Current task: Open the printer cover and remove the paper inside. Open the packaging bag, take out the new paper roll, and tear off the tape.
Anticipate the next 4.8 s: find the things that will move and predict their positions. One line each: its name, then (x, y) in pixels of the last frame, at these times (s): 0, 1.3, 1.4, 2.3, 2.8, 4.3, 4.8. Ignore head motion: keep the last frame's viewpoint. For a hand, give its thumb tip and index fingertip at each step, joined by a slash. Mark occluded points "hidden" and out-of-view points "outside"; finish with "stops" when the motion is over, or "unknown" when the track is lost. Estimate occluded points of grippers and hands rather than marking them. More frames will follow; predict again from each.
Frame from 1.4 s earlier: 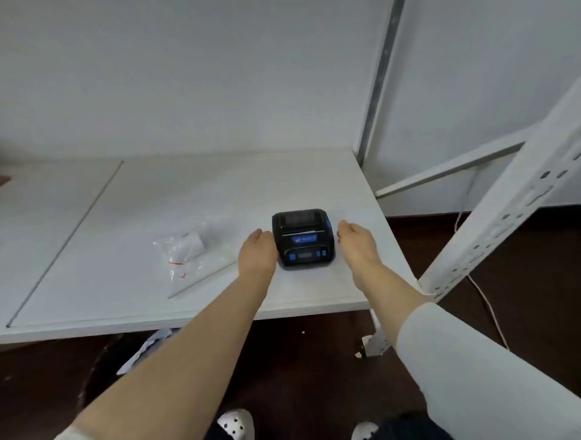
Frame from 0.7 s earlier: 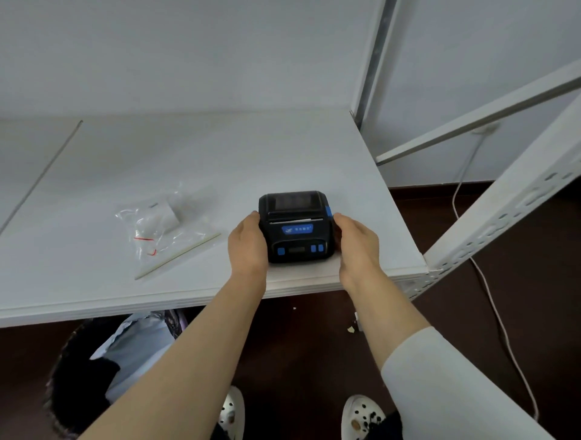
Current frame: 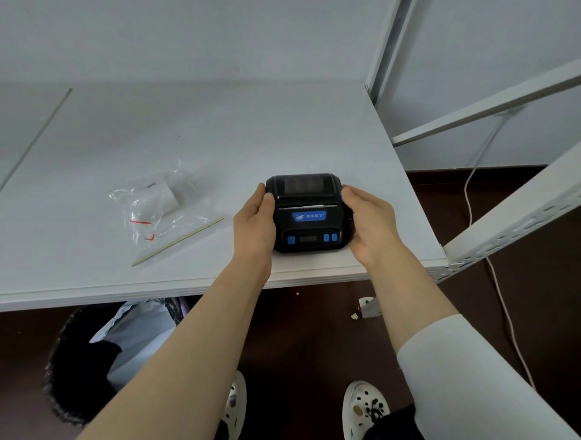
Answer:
black portable printer: (307, 213) (308, 213) (308, 211) (303, 206) (302, 205) (272, 180) (272, 180)
folded white paper: hidden hidden hidden (300, 189) (299, 187) (132, 155) (132, 155)
clear zip bag: (164, 216) (164, 216) (164, 216) (164, 216) (164, 216) (162, 220) (147, 210)
left hand: (270, 197)/(263, 187) (272, 189)/(263, 171) (272, 186)/(263, 167) (268, 203)/(266, 177) (266, 212)/(272, 187) (141, 200)/(144, 175) (89, 207)/(109, 204)
right hand: (341, 192)/(332, 189) (336, 196)/(331, 192) (339, 194)/(330, 182) (337, 178)/(342, 139) (295, 209)/(302, 179) (189, 239)/(179, 218) (174, 217)/(173, 223)

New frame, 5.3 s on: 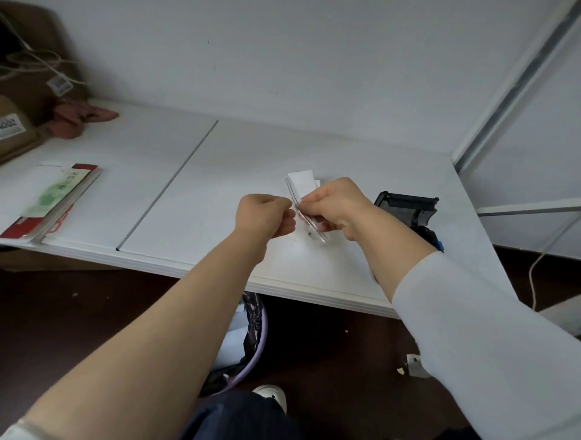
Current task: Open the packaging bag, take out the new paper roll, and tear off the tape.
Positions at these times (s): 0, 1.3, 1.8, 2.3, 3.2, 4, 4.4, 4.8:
clear zip bag: (306, 220) (302, 237) (303, 235) (302, 235) (306, 227) (321, 221) (317, 235) (306, 245)
white paper roll: (306, 229) (295, 246) (295, 246) (294, 245) (298, 244) (307, 231) (307, 235) (307, 244)
left hand: (286, 208)/(291, 211) (315, 206)/(307, 213) (307, 217)/(302, 217) (307, 215)/(304, 218) (294, 215)/(298, 217) (300, 249)/(283, 213) (292, 248)/(286, 234) (280, 218)/(285, 226)
right hand: (298, 210)/(299, 207) (307, 218)/(311, 217) (311, 219)/(314, 218) (312, 221)/(314, 221) (331, 221)/(329, 221) (358, 204)/(349, 203) (345, 205)/(358, 219) (346, 234)/(330, 229)

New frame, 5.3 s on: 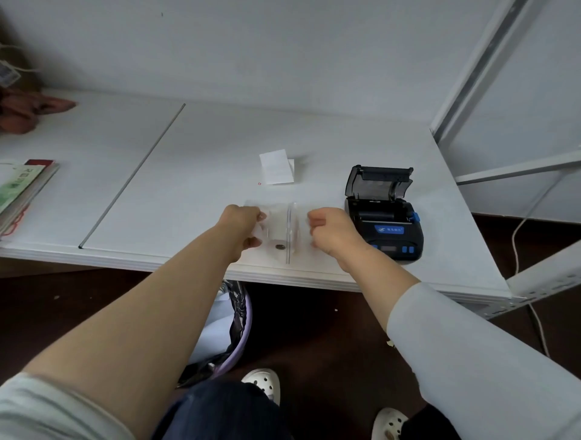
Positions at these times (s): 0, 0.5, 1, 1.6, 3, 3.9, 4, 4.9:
clear zip bag: (272, 231) (264, 224) (258, 201) stops
white paper roll: (280, 230) (294, 225) (342, 216) (377, 216) (365, 216) (364, 212) (362, 213) (354, 206)
red and white tape piece: hidden hidden hidden (391, 213) hidden (377, 197) (371, 198) (377, 187)
left hand: (259, 213)/(264, 218) (267, 226)/(257, 218) (288, 179)/(277, 165) (367, 214)/(376, 213) (359, 200)/(357, 189) (355, 190)/(362, 196) (353, 191)/(356, 198) (352, 195)/(346, 191)
right hand: (315, 235)/(308, 218) (286, 247)/(295, 217) (327, 230)/(346, 195) (374, 235)/(382, 197) (382, 206)/(380, 208) (387, 199)/(380, 200) (384, 202)/(376, 202) (389, 191)/(385, 191)

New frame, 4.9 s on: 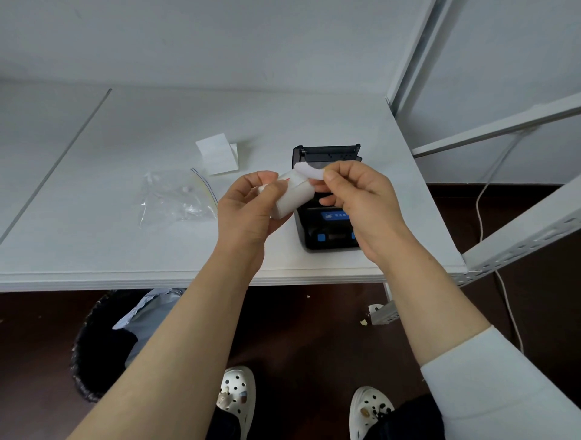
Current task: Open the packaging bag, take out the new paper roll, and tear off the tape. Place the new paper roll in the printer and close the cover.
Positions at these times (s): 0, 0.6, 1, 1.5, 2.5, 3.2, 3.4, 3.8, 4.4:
white paper roll: (289, 194) (168, 175) (156, 181) (216, 184) (316, 187) (326, 180) (330, 178) (336, 184) (334, 193)
red and white tape piece: (310, 171) (226, 191) hidden hidden (203, 219) stops
left hand: (286, 182)/(278, 179) (151, 172)/(155, 172) (140, 181)/(146, 183) (206, 177)/(209, 179) (320, 184)/(304, 166) (319, 175)/(305, 162) (324, 176)/(304, 162) (328, 178)/(314, 163) (319, 194)/(325, 183)
right hand: (327, 174)/(321, 174) (236, 190)/(230, 192) (196, 220)/(206, 231) (249, 187)/(243, 183) (335, 175)/(329, 184) (346, 172)/(341, 172) (351, 175)/(350, 165) (354, 185)/(353, 163) (352, 200)/(344, 202)

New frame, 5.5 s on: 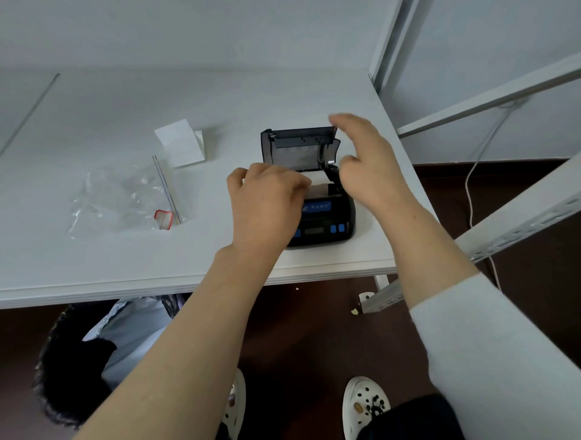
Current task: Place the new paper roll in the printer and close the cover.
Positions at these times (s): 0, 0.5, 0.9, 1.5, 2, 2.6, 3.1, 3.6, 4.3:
small white paper strip: hidden hidden hidden (310, 191) (310, 191) (298, 193) (297, 196) (297, 201) (295, 201)
left hand: (300, 181)/(307, 176) (307, 190)/(311, 184) (308, 195)/(315, 190) (282, 184)/(271, 183) (280, 183)/(263, 167) (283, 182)/(262, 169) (283, 180)/(264, 169) stops
right hand: (355, 161)/(332, 117) (359, 164)/(326, 155) (337, 166)/(320, 160) (328, 170)/(344, 159) (332, 165)/(335, 153) (295, 187)/(293, 189) (303, 186)/(297, 188) (310, 199)/(301, 203) (301, 200)/(295, 204)

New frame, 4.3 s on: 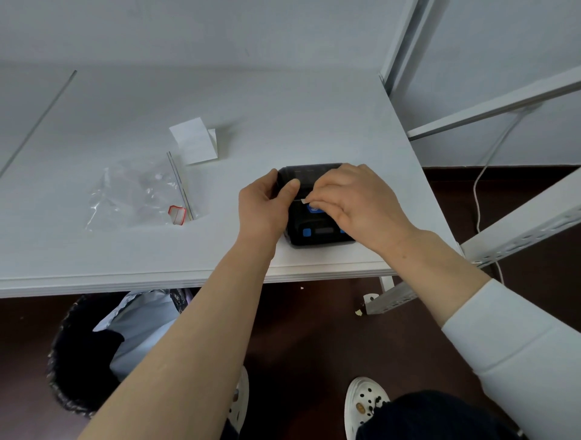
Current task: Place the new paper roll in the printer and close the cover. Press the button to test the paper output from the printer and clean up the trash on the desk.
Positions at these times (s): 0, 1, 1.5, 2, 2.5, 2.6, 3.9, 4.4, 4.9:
small white paper strip: (306, 201) (313, 202) (313, 167) (199, 202) (187, 213) stops
left hand: (296, 182)/(278, 172) (296, 182)/(283, 172) (278, 169)/(282, 174) (132, 199)/(136, 164) (265, 193)/(267, 178) (279, 195)/(289, 177) (313, 233)/(305, 187) stops
right hand: (313, 199)/(306, 204) (335, 195)/(326, 196) (323, 172)/(321, 153) (198, 185)/(199, 200) (365, 176)/(360, 161) (382, 189)/(379, 169) (359, 187)/(338, 186) stops

